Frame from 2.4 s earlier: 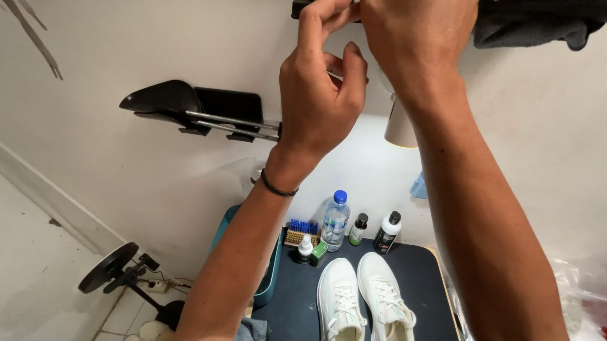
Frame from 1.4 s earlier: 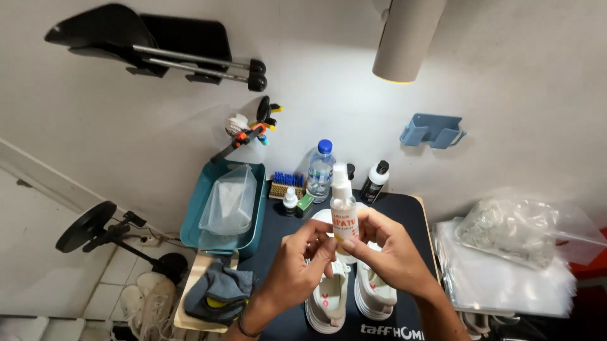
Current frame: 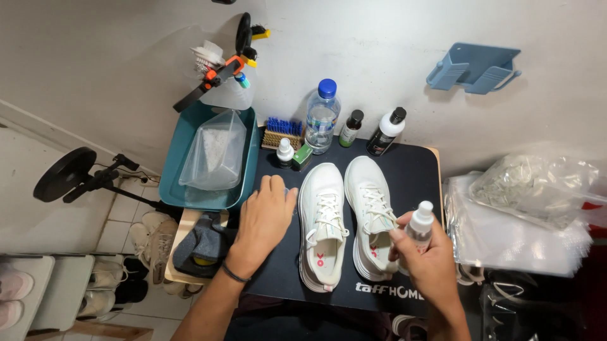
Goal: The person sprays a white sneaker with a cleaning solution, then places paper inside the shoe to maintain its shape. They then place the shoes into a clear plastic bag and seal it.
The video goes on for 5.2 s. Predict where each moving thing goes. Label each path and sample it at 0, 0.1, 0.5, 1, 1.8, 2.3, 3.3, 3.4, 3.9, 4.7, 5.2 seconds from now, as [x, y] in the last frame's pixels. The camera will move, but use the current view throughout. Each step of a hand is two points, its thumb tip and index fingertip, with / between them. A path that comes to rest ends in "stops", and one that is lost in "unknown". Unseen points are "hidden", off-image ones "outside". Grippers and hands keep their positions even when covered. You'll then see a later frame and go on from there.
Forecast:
small clear spray bottle: [417, 232] [430, 230] [413, 227] [452, 223] [445, 275] [423, 266] [406, 237] [418, 240] [444, 230] [429, 204] [431, 203]
white sneaker: [372, 216] [372, 216] [375, 214] [400, 197] [416, 182] [399, 169] [369, 159] [366, 158] [370, 155] [377, 159] [380, 161]
left hand: [295, 192]/[280, 196] [282, 198]/[273, 198] [283, 213]/[278, 202] [387, 185]/[353, 188] [354, 145]/[385, 151] [332, 141]/[370, 135] [305, 149]/[337, 133] [302, 149]/[334, 134] [303, 149]/[332, 141] [310, 140]/[343, 158] [314, 146]/[345, 163]
right hand: [394, 232]/[397, 225] [404, 226]/[414, 222] [388, 238]/[407, 226] [429, 221]/[440, 209] [427, 257]/[444, 261] [391, 245]/[406, 248] [416, 227]/[404, 209] [431, 227]/[421, 201] [419, 222]/[461, 202] [419, 198]/[414, 186] [423, 197]/[422, 187]

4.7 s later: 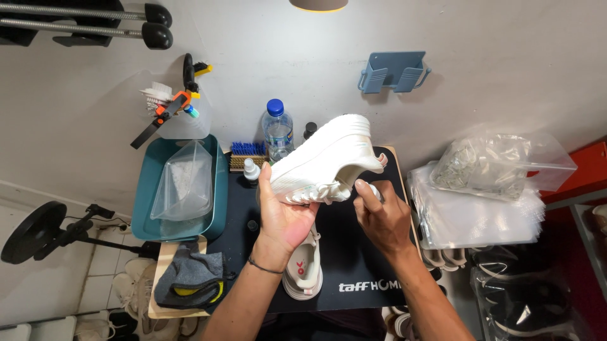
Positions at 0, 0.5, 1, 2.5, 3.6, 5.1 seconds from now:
small clear spray bottle: [376, 195] [377, 194] [366, 198] [401, 235] [392, 232] [367, 201]
white sneaker: [324, 164] [329, 165] [329, 163] [358, 204] [351, 207] [353, 255]
white sneaker: [303, 259] [303, 259] [303, 259] [303, 259] [304, 237] [316, 177]
left hand: [259, 155]/[298, 168] [265, 161]/[302, 173] [262, 156]/[299, 162] [346, 172]/[328, 181] [321, 215]/[284, 175] [257, 178]/[285, 195]
right hand: [369, 192]/[357, 181] [372, 191]/[364, 181] [352, 198]/[365, 171] [375, 252]/[402, 212] [375, 226]/[389, 238] [361, 200]/[346, 191]

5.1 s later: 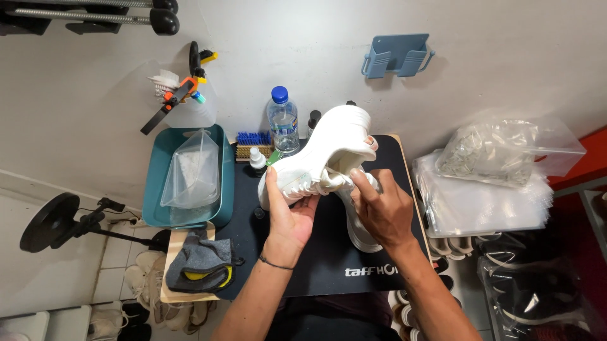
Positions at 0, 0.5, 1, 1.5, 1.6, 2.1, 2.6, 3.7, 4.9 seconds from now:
small clear spray bottle: [371, 183] [371, 177] [360, 193] [359, 197] [359, 197] [399, 222] [366, 196] [331, 185] [359, 179]
small clear bottle cap: [259, 213] [259, 213] [259, 213] [259, 213] [259, 213] hidden hidden [278, 193] [356, 167]
white sneaker: [321, 159] [323, 156] [321, 153] [333, 160] [332, 161] [304, 194] [313, 219] stops
left hand: [263, 162]/[290, 181] [269, 163]/[294, 183] [262, 158]/[286, 161] [265, 157]/[288, 147] [266, 160]/[289, 150] [298, 156]/[256, 152] [331, 183]/[287, 172] [280, 191]/[277, 185] [338, 167]/[335, 144]
right hand: [365, 183]/[351, 172] [364, 178]/[353, 167] [345, 201]/[355, 164] [343, 204]/[362, 173] [342, 204]/[361, 172] [384, 243]/[372, 196] [361, 197]/[367, 161] [319, 193]/[332, 149] [346, 181]/[350, 150]

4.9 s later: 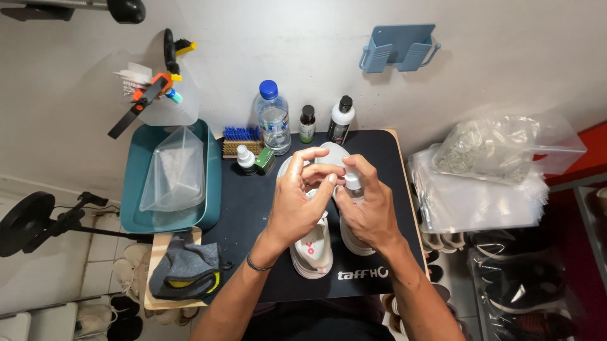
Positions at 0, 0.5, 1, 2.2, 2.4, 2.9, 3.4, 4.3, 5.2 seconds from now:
small clear spray bottle: [354, 186] [375, 141] [366, 132] stops
small clear bottle cap: [351, 175] [390, 130] [375, 117] stops
clear zip bag of small packets: [498, 149] [498, 149] [498, 149] [524, 156] [530, 165] [545, 193] [532, 339] outside outside
left hand: [332, 178]/[329, 151] [335, 170]/[337, 157] [369, 180]/[373, 172] [469, 148]/[443, 153] [469, 154]/[448, 163] [426, 174]/[429, 190] [381, 334]/[403, 336] outside [268, 306]/[269, 298]
right hand: [340, 189]/[345, 157] [369, 146]/[392, 115] [364, 146]/[382, 121] [577, 134]/[566, 119] outside/[592, 125] outside outside outside [306, 320]/[289, 280]

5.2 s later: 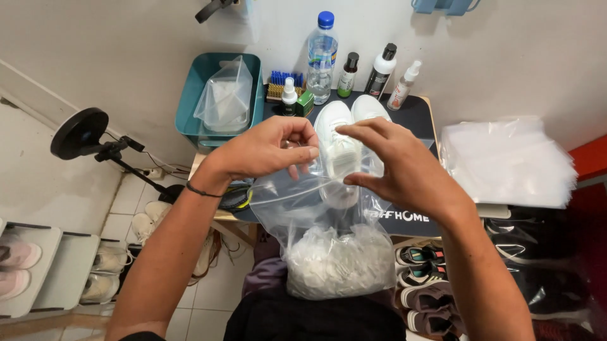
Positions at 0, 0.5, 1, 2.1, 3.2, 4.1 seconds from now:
clear zip bag of small packets: [332, 242] [342, 235] [345, 235] [344, 226] [343, 221] [337, 216]
left hand: [318, 155]/[317, 154] [350, 168]/[336, 175] [365, 182]/[348, 186] [366, 174]/[364, 182] [369, 174]/[361, 183] [338, 158]/[320, 158]
right hand: [348, 180]/[340, 132] [355, 163]/[356, 171] [374, 203]/[378, 212] [374, 180]/[372, 188] [369, 184]/[370, 199] [382, 237]/[379, 238]

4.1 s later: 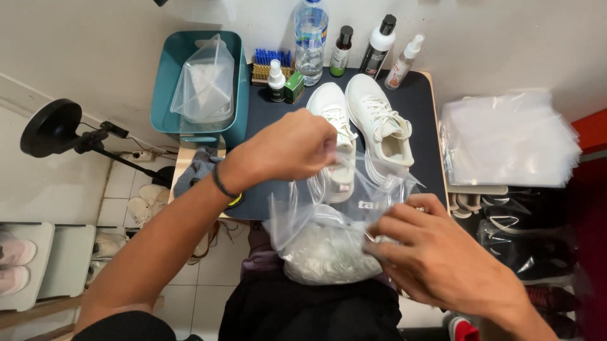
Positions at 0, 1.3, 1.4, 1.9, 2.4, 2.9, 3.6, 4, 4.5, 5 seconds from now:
clear zip bag of small packets: [332, 227] [353, 282] [357, 287] [358, 283] [361, 277] [365, 274] [340, 257] [364, 255] stops
bunch of small white paper packets: hidden hidden hidden hidden hidden [343, 260] [395, 251] [402, 123] [350, 141] [357, 145]
left hand: [333, 158]/[312, 161] [348, 188]/[346, 200] [335, 198]/[333, 208] [313, 210]/[315, 221] [314, 212]/[315, 219] [325, 218]/[323, 221] [331, 221]/[324, 227] [339, 133]/[367, 147] [340, 122]/[359, 124] [356, 136]/[361, 130]
right hand: [379, 255]/[376, 254] [329, 248]/[336, 253] [329, 252]/[336, 259] [341, 248]/[333, 243] [342, 239]/[338, 243] [360, 258]/[339, 259] [409, 247]/[368, 257] [391, 145]/[375, 122] [358, 149]/[343, 116] [378, 133]/[372, 118]

